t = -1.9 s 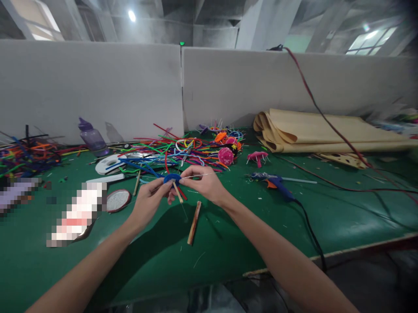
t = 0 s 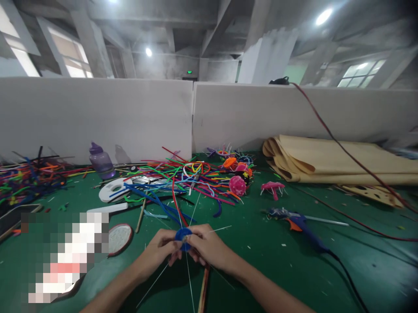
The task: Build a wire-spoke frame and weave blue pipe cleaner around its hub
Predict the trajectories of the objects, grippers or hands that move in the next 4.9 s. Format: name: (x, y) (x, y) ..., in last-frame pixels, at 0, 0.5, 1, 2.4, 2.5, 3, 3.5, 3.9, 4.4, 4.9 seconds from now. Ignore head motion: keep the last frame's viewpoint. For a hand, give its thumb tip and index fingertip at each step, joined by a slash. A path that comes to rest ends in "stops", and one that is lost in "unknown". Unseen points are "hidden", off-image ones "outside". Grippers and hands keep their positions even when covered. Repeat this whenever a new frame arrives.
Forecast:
blue woven hub with wire spokes and wooden stem: (184, 237) (185, 231) (185, 229) (185, 232) (185, 233) (185, 230) (185, 231) stops
left hand: (182, 241)/(184, 253) (182, 239)/(183, 251) (183, 236)/(184, 247) (184, 234)/(182, 248) (184, 234)/(183, 249) (183, 232)/(182, 246) (185, 233)/(184, 247) (185, 240)/(185, 249) stops
right hand: (186, 236)/(184, 249) (188, 231)/(185, 243) (189, 229)/(189, 241) (187, 230)/(185, 241) (188, 232)/(185, 242) (187, 231)/(186, 240) (187, 237)/(184, 244) (189, 237)/(184, 247) (188, 236)/(188, 243) (189, 235)/(191, 240)

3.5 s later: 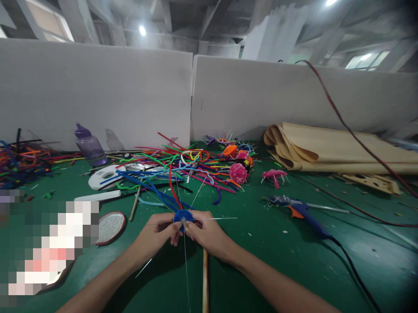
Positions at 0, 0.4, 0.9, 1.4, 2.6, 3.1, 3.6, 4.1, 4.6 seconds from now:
left hand: (183, 221)/(182, 235) (183, 228)/(183, 238) (181, 229)/(183, 238) (184, 230)/(185, 239) (184, 224)/(183, 235) (183, 221)/(176, 236) (181, 222)/(174, 233) (181, 223)/(171, 232) (179, 229)/(181, 239)
right hand: (185, 225)/(182, 233) (187, 225)/(181, 236) (186, 224)/(186, 232) (187, 223)/(189, 229) (187, 220)/(183, 231) (187, 219)/(187, 234) (188, 219)/(192, 232) (188, 218)/(192, 233) (188, 214)/(184, 221)

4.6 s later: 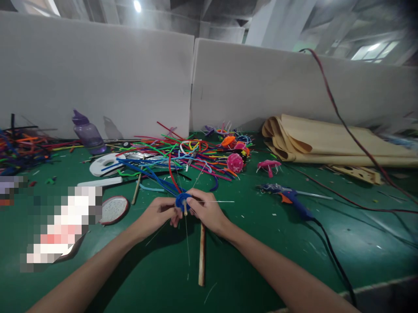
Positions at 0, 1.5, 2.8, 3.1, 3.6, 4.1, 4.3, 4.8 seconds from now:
blue woven hub with wire spokes and wooden stem: (183, 201) (178, 197) (179, 196) (202, 173) (187, 185) (190, 194) (191, 199) (191, 203)
left hand: (179, 211)/(181, 218) (182, 201)/(180, 204) (181, 201)/(181, 202) (171, 187)/(166, 174) (183, 201)/(187, 203) (177, 199)/(184, 194) (180, 201)/(188, 198) (182, 203)/(190, 203)
right hand: (187, 198)/(184, 204) (184, 205)/(185, 213) (185, 202)/(185, 212) (207, 181)/(203, 181) (203, 185)/(191, 177) (191, 195)/(185, 191) (192, 202)/(188, 198) (191, 206)/(190, 198)

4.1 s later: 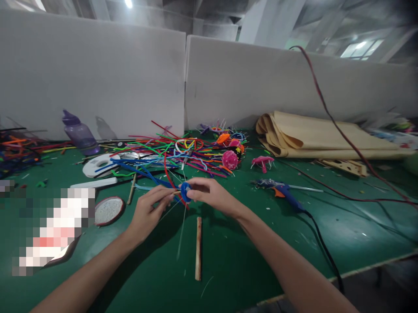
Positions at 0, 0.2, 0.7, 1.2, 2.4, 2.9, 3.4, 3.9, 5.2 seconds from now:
blue woven hub with wire spokes and wooden stem: (185, 191) (186, 197) (185, 200) (181, 192) (174, 194) (182, 187) (178, 192) stops
left hand: (172, 197)/(179, 192) (176, 199)/(184, 196) (178, 201)/(185, 201) (173, 198)/(177, 196) (174, 197)/(178, 203) (175, 197)/(180, 191) (176, 198)/(177, 193) (175, 196)/(173, 196) (173, 194)/(170, 200)
right hand: (186, 192)/(180, 189) (187, 199)/(183, 195) (186, 203)/(185, 196) (186, 191)/(182, 176) (184, 197)/(183, 201) (188, 190)/(187, 191) (184, 193)/(185, 191) (183, 193)/(185, 193) (180, 201)/(182, 200)

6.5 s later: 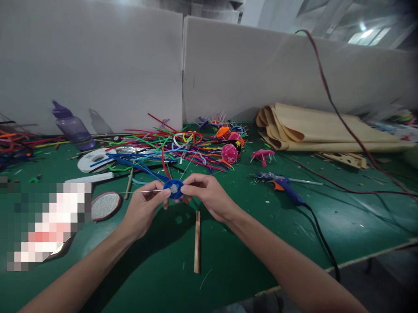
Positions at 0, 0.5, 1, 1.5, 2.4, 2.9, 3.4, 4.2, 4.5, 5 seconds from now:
blue woven hub with wire spokes and wooden stem: (174, 189) (176, 193) (177, 194) (176, 198) (174, 199) (177, 199) (178, 200) (176, 184) stops
left hand: (171, 191)/(166, 198) (173, 195)/(169, 200) (171, 193)/(170, 194) (170, 192)/(168, 196) (170, 190)/(171, 196) (173, 193)/(171, 201) (174, 194)/(172, 202) (172, 190)/(175, 191) (172, 190)/(174, 188) (174, 190)/(176, 192)

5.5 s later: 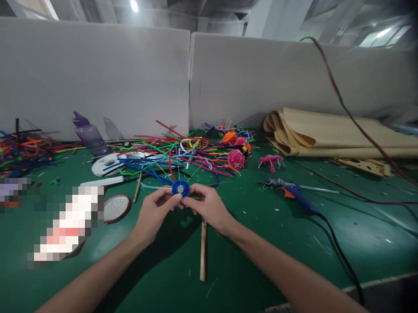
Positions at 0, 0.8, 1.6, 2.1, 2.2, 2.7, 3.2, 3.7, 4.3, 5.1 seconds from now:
blue woven hub with wire spokes and wooden stem: (180, 190) (179, 190) (181, 189) (183, 188) (184, 187) (183, 188) (183, 188) (182, 192) (192, 176) (184, 184)
left hand: (181, 196)/(182, 196) (180, 195)/(180, 197) (176, 193)/(177, 193) (178, 193)/(180, 195) (179, 194)/(180, 196) (180, 195)/(178, 204) (180, 194)/(181, 196) (179, 195)/(178, 195) (176, 190)/(174, 179) (182, 202)/(189, 194)
right hand: (182, 198)/(183, 200) (183, 195)/(187, 198) (183, 196)/(184, 196) (186, 191)/(188, 197) (186, 191)/(188, 197) (186, 192)/(189, 197) (185, 193)/(187, 197) (188, 192)/(190, 195) (197, 179)/(198, 180) (192, 187)/(193, 184)

